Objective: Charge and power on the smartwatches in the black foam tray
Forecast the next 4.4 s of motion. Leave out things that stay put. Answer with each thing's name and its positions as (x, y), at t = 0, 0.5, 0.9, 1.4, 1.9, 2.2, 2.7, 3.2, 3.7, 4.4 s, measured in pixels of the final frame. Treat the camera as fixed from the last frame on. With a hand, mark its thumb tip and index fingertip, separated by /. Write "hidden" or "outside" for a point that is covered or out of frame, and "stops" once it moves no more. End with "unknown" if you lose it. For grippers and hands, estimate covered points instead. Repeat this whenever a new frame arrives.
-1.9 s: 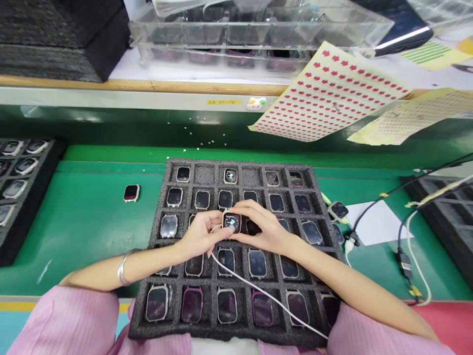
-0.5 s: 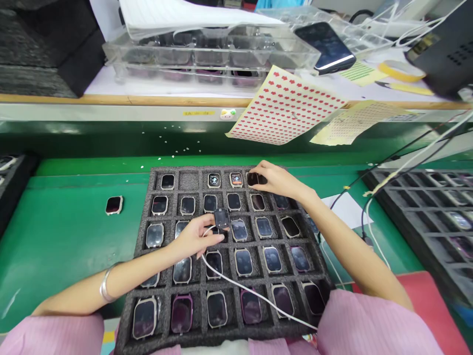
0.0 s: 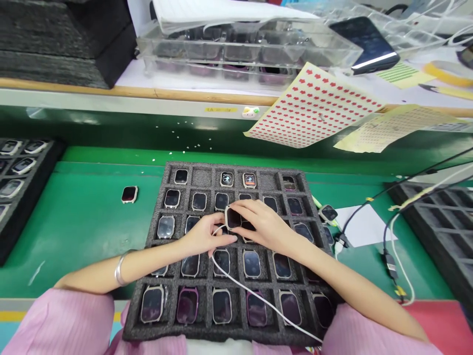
black charging puck with white cable: (226, 219) hidden hidden hidden (234, 225) (234, 225) (234, 220) hidden hidden (228, 218)
silver smartwatch: (233, 218) (229, 223) (229, 227) (229, 225) (270, 183) stops
purple smartwatch: (289, 182) (289, 182) (289, 182) (289, 182) (292, 184) (294, 185) (249, 222) (231, 222) stops
left hand: (238, 238)/(236, 224) (235, 229)/(230, 232) (236, 232)/(233, 232) (235, 231)/(230, 233) (242, 240)/(240, 231) (239, 240)/(239, 232) (239, 243)/(238, 229) (238, 233)/(237, 227) (238, 231)/(233, 229) (230, 218)/(231, 232)
right hand: (234, 228)/(226, 210) (229, 233)/(224, 215) (229, 238)/(226, 218) (227, 241)/(225, 216) (270, 189)/(268, 176) (288, 190)/(284, 179) (250, 231)/(247, 210) (230, 233)/(225, 212) (226, 241)/(224, 212) (235, 216)/(222, 209)

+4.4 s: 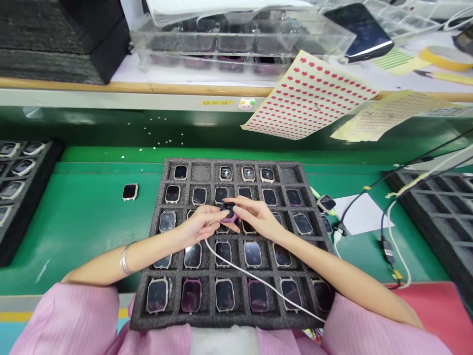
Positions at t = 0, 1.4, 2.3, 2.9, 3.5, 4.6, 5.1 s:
purple smartwatch: (231, 215) (229, 211) (236, 210) (233, 212) (230, 217) (267, 190) (294, 176)
left hand: (230, 210)/(231, 224) (231, 210)/(230, 225) (234, 224)/(241, 226) (237, 231)/(238, 221) (234, 225)/(234, 223) (237, 225)/(236, 222) (241, 232)/(241, 225)
right hand: (235, 207)/(222, 201) (230, 220)/(223, 201) (236, 218)/(232, 201) (234, 222)/(227, 203) (231, 225)/(223, 206) (264, 198)/(263, 179) (299, 199)/(291, 190)

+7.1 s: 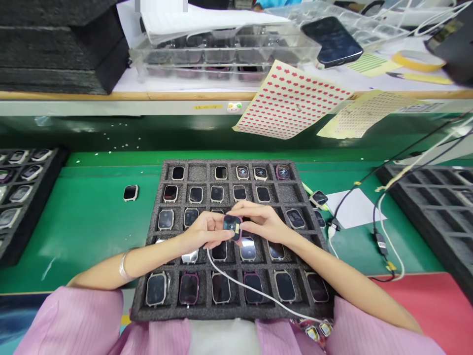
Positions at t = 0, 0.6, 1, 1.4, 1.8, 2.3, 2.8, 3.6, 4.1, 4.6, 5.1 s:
purple smartwatch: (232, 227) (229, 221) (257, 205) (289, 193) stops
silver smartwatch: (263, 194) (263, 194) (263, 194) (263, 194) (265, 191) (232, 213) (224, 218) (226, 215) (225, 215) (227, 229) (229, 213)
left hand: (234, 234)/(238, 231) (235, 228)/(234, 223) (237, 225)/(237, 225) (239, 225)/(238, 225) (235, 230)/(237, 221) (235, 228)/(236, 217) (233, 226)/(234, 218) (228, 213)/(225, 230) (228, 216)/(231, 225) (230, 234)/(233, 234) (226, 207)/(226, 223)
right hand: (240, 227)/(226, 215) (231, 237)/(223, 210) (259, 216)/(253, 194) (288, 198)/(281, 184) (264, 199)/(264, 187) (234, 221)/(225, 203) (224, 225)/(215, 207) (224, 225)/(221, 207) (231, 210)/(219, 204) (236, 229)/(222, 218) (230, 222)/(224, 206)

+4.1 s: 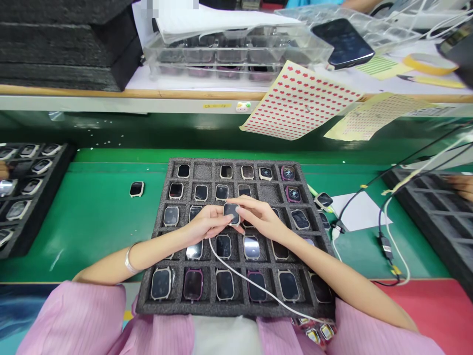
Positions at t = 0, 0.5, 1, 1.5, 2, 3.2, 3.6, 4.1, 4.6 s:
black charging puck with white cable: hidden hidden hidden hidden hidden hidden (232, 212) (231, 222) hidden
silver smartwatch: (232, 213) (234, 227) (235, 212) (232, 214) (229, 215) (231, 218) (274, 188) (273, 190) (272, 192)
silver smartwatch: (245, 191) (245, 191) (245, 191) (245, 191) (245, 191) (245, 191) (245, 191) (246, 195) (231, 217)
left hand: (235, 215)/(236, 224) (237, 232)/(239, 233) (233, 206)/(232, 222) (227, 199)/(233, 220) (236, 222)/(236, 222) (237, 224)/(233, 227) (245, 224)/(240, 225) (241, 240)/(239, 227) (239, 234)/(239, 221)
right hand: (238, 209)/(226, 202) (244, 227)/(229, 216) (236, 220)/(231, 204) (233, 225)/(227, 206) (228, 227)/(224, 208) (230, 234)/(223, 208) (269, 198)/(267, 183) (246, 204)/(247, 192) (233, 227)/(225, 211)

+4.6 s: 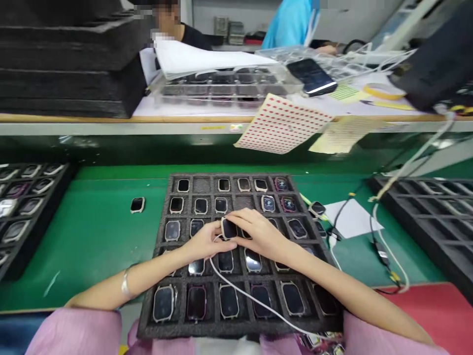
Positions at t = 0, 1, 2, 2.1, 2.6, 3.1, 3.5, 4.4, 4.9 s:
black charging puck with white cable: hidden hidden hidden hidden (217, 231) (206, 220) hidden hidden hidden
silver smartwatch: (229, 229) (225, 233) (226, 231) (226, 230) (245, 201) (243, 202) stops
silver smartwatch: (221, 204) (221, 204) (221, 204) (221, 204) (221, 204) (219, 195) (210, 227) (212, 231) (210, 237)
left hand: (237, 245)/(237, 232) (231, 241)/(231, 236) (233, 240)/(234, 233) (233, 240)/(234, 232) (226, 239)/(227, 235) (211, 236)/(218, 235) (218, 243)/(219, 230) (219, 239)/(220, 234) (218, 243)/(216, 240)
right hand: (232, 239)/(223, 223) (227, 245)/(222, 223) (228, 243)/(223, 222) (229, 241)/(224, 220) (237, 204)/(232, 194) (217, 205)/(218, 194) (211, 236)/(206, 221) (214, 240)/(207, 225) (213, 246)/(206, 228)

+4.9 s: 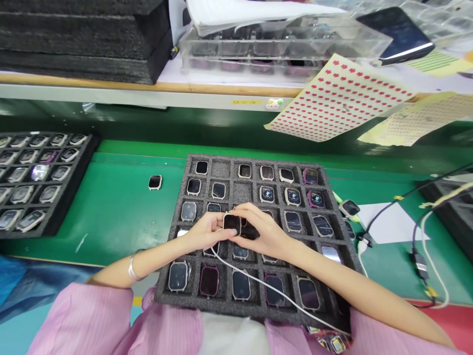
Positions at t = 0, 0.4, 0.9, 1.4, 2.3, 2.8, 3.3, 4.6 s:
black charging puck with white cable: hidden hidden hidden hidden hidden (233, 227) (220, 216) hidden
silver smartwatch: (232, 225) (232, 225) (232, 227) (233, 227) (233, 229) (248, 191) hidden (244, 192)
silver smartwatch: (218, 190) (218, 190) (218, 190) (218, 190) (218, 190) (218, 190) (216, 182) (221, 230)
left hand: (241, 233)/(237, 229) (240, 232)/(236, 229) (238, 234)/(237, 229) (239, 234)/(239, 227) (242, 235)/(238, 230) (243, 241)/(238, 238) (229, 229)/(217, 236) (229, 237)/(230, 229)
right hand: (233, 234)/(228, 216) (232, 237)/(229, 216) (233, 236)/(230, 218) (233, 236)/(230, 218) (233, 238)/(229, 221) (245, 195)/(245, 184) (215, 184)/(216, 177) (223, 237)/(215, 220)

